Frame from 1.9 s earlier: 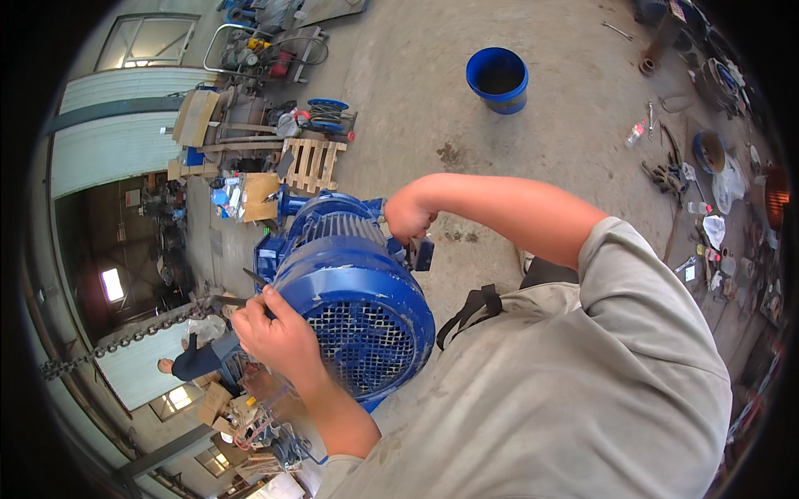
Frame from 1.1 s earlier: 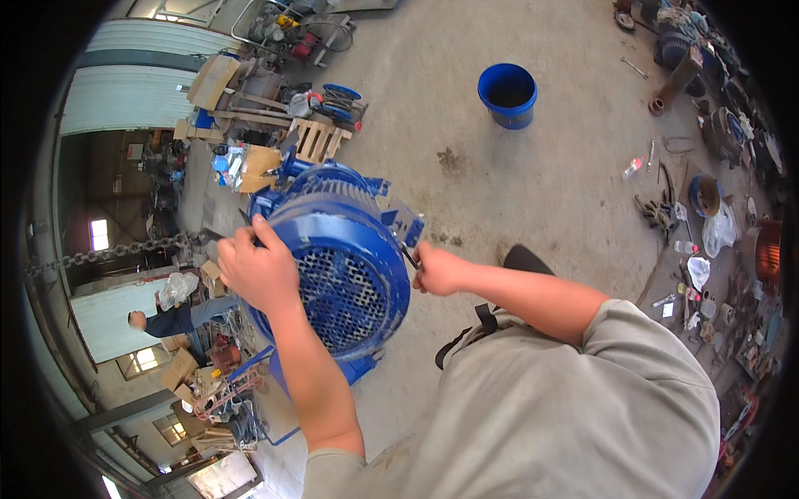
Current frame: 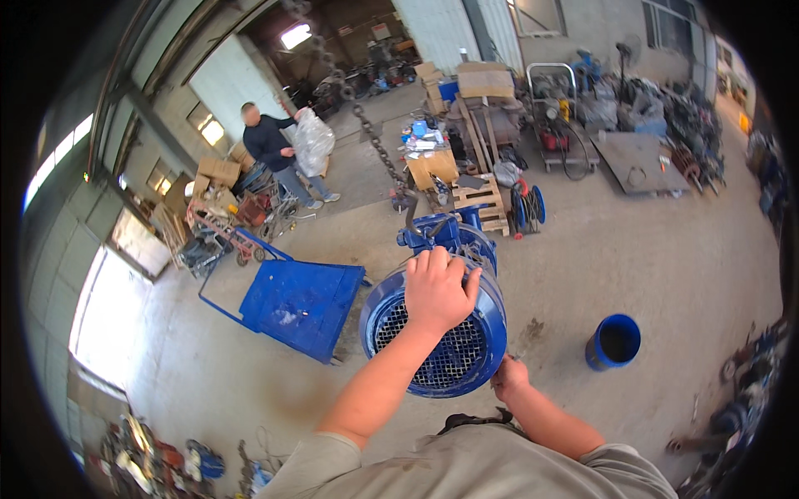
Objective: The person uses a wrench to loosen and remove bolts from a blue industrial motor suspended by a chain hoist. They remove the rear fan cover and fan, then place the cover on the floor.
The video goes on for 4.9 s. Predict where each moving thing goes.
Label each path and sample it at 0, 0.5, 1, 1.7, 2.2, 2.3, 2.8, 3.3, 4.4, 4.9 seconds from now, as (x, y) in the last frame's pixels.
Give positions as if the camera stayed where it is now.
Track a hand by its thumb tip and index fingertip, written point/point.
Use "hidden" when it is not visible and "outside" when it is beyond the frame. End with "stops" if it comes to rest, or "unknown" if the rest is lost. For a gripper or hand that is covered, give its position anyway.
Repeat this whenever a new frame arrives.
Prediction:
blue industrial motor: (437, 306) (436, 310) (435, 312) (458, 313) (453, 317) (453, 318) (449, 319) (447, 320) (445, 316) (457, 301)
small silver wrench: hidden hidden hidden hidden hidden hidden hidden (530, 357) (545, 340) (397, 415)
left hand: (475, 272)/(459, 277) (479, 267)/(459, 273) (475, 267)/(455, 274) (339, 371)/(350, 371) (381, 377)/(387, 386) (382, 376)/(389, 384) (389, 374)/(401, 369) (391, 371)/(404, 367) (401, 372)/(412, 376) (396, 373)/(409, 390)
right hand: (497, 349)/(496, 356) (502, 350)/(504, 351) (505, 347)/(505, 346) (517, 350)/(515, 349) (513, 350)/(508, 349) (510, 351)/(505, 351) (510, 352)/(509, 348) (510, 353)/(511, 349) (536, 329)/(536, 327) (399, 416)/(390, 406)

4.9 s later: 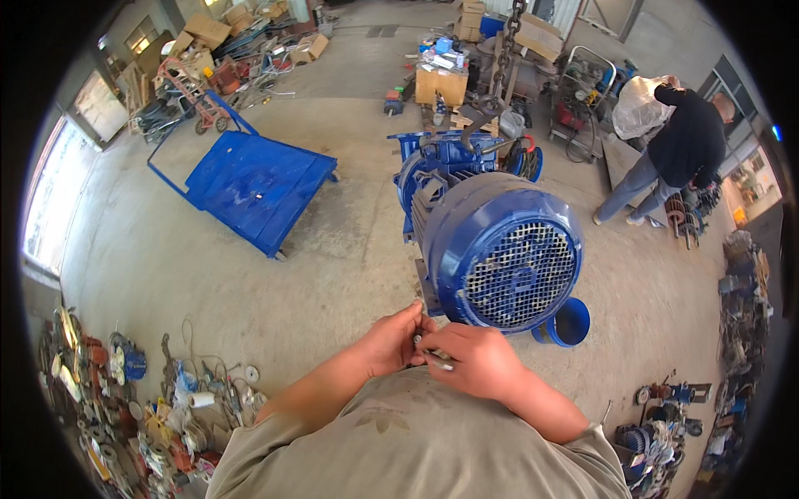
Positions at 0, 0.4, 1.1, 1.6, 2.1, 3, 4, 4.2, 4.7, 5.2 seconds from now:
blue industrial motor: (487, 231) (487, 231) (499, 244) (498, 243) (504, 244) (522, 246) (515, 246) (513, 245) stops
small silver wrench: (436, 361) (368, 330) (478, 332) (472, 334) (469, 326) (476, 308) (496, 320) (501, 321) (494, 318) (481, 311)
left hand: (419, 302)/(433, 327) (361, 285)/(365, 306) (473, 203)/(478, 202) (540, 217)/(537, 184) (523, 205)/(540, 197) (538, 254)/(544, 255) (549, 256)/(546, 253) stops
right hand: (436, 362)/(430, 349) (362, 331)/(363, 319) (469, 329)/(461, 323) (471, 321)/(464, 317) (467, 314)/(469, 307) (465, 300)/(485, 308) (499, 322)/(487, 313) (501, 321)/(489, 314) (494, 321)/(484, 315) (468, 305)/(468, 309)

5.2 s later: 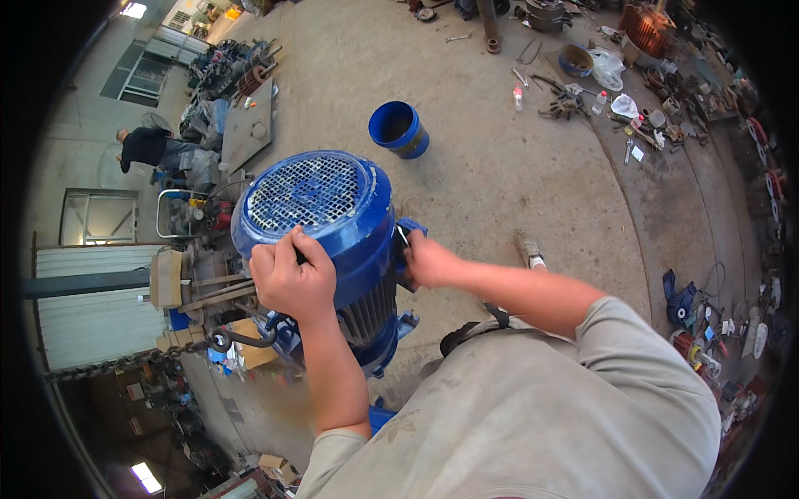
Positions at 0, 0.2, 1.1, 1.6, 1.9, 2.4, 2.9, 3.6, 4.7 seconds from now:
blue industrial motor: (327, 249) (329, 251) (324, 247) (320, 235) (315, 225) (311, 219) (308, 231) (311, 241) (295, 263)
small silver wrench: (403, 238) (399, 240) (412, 233) (411, 234) (405, 227) (406, 239) (431, 238) (410, 221) (414, 214)
left hand: (295, 230)/(296, 229) (293, 229)/(294, 227) (292, 229)/(296, 227) (290, 239)/(294, 232) (289, 245)/(293, 235) (287, 246)/(292, 236) (293, 239)/(298, 233) (297, 236)/(300, 232) (246, 253)/(241, 249)
right hand: (403, 255)/(409, 251) (396, 258)/(401, 261) (417, 238)/(427, 248) (419, 230)/(427, 240) (405, 217)/(412, 221) (412, 246)/(412, 251) (431, 256)/(423, 248) (399, 237)/(410, 228) (405, 229)/(408, 232)

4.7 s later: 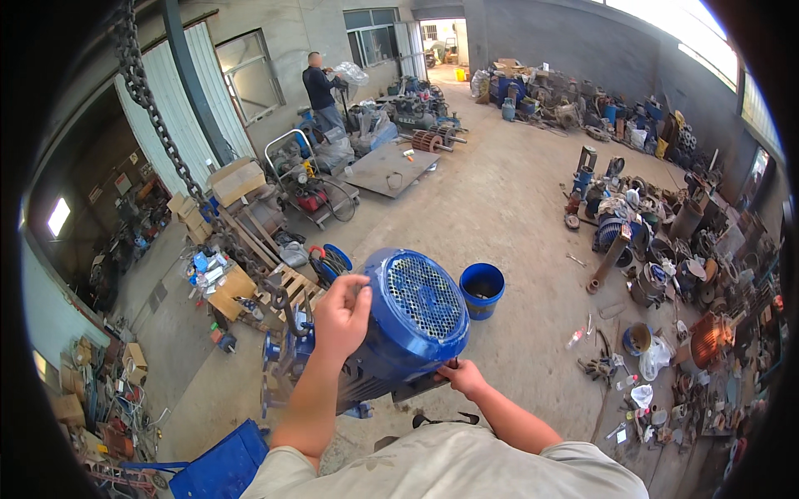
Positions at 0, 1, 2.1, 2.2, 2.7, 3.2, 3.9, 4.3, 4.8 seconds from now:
left hand: (367, 292)/(365, 284) (392, 274)/(385, 285) (402, 271)/(391, 284) (401, 271)/(389, 284) (397, 271)/(391, 282) (396, 273)/(391, 283) (392, 273)/(390, 277) stops

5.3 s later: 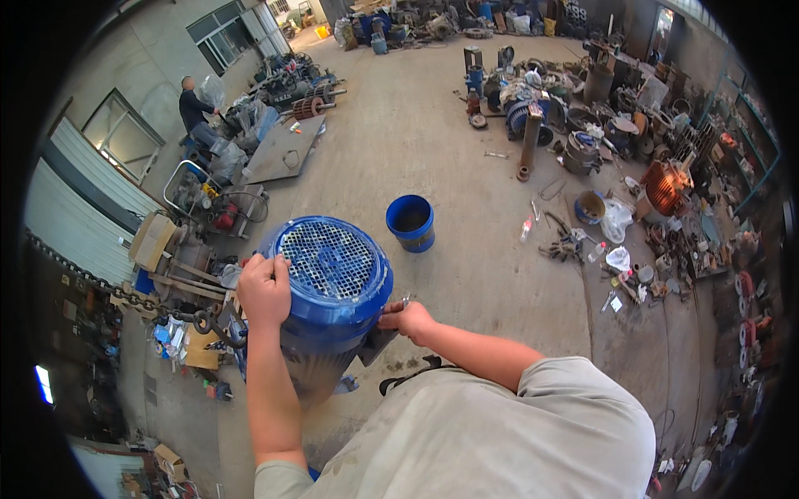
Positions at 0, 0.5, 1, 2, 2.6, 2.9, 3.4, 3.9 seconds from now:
blue industrial motor: (322, 297) (320, 297) (317, 297) (283, 320) (290, 341) stops
small silver wrench: (403, 303) (406, 303) (401, 305) (434, 327) (339, 371) (335, 348) stops
left hand: (279, 256)/(284, 262) (286, 257)/(284, 274) (289, 255)/(286, 273) (274, 347)/(293, 348) (327, 379)/(347, 379) (316, 368)/(316, 362) (311, 351)/(312, 345) (314, 345)/(316, 350)
right hand: (380, 319)/(379, 316) (385, 315)/(386, 317) (387, 317)/(387, 316) (410, 356)/(418, 349) (344, 377)/(345, 370) (333, 352)/(335, 353) (330, 354)/(334, 358) (330, 349)/(339, 365)

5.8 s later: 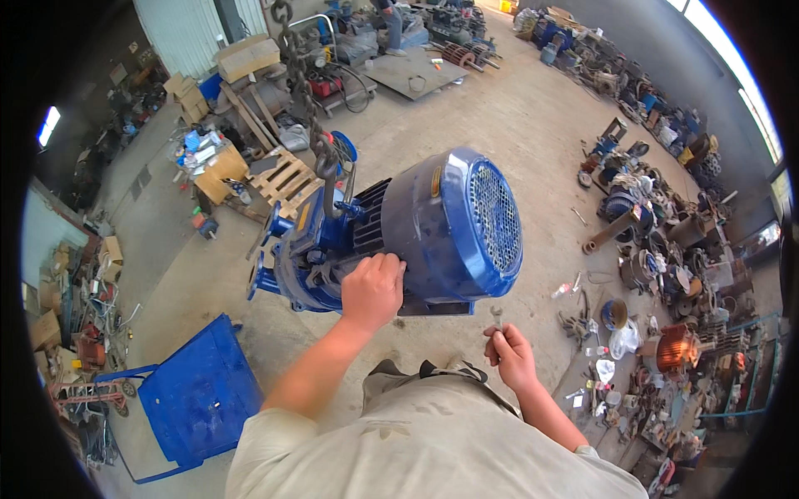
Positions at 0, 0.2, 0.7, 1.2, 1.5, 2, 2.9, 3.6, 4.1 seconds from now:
small silver wrench: (497, 326) (512, 327) (547, 361) (555, 350) (559, 344) (561, 364) stops
left hand: (404, 267)/(393, 272) (396, 263)/(386, 271) (373, 264)/(366, 273) (373, 258)/(367, 268) (380, 259)/(372, 269) (385, 256)/(379, 262) (383, 256)/(375, 265) stops
right hand: (494, 335)/(483, 336) (510, 336)/(501, 337) (543, 366)/(541, 370) (559, 381)/(558, 383) (554, 350)/(552, 351) (549, 363)/(551, 367) (546, 356)/(548, 360) (548, 358)/(550, 362) (552, 361)/(554, 366)

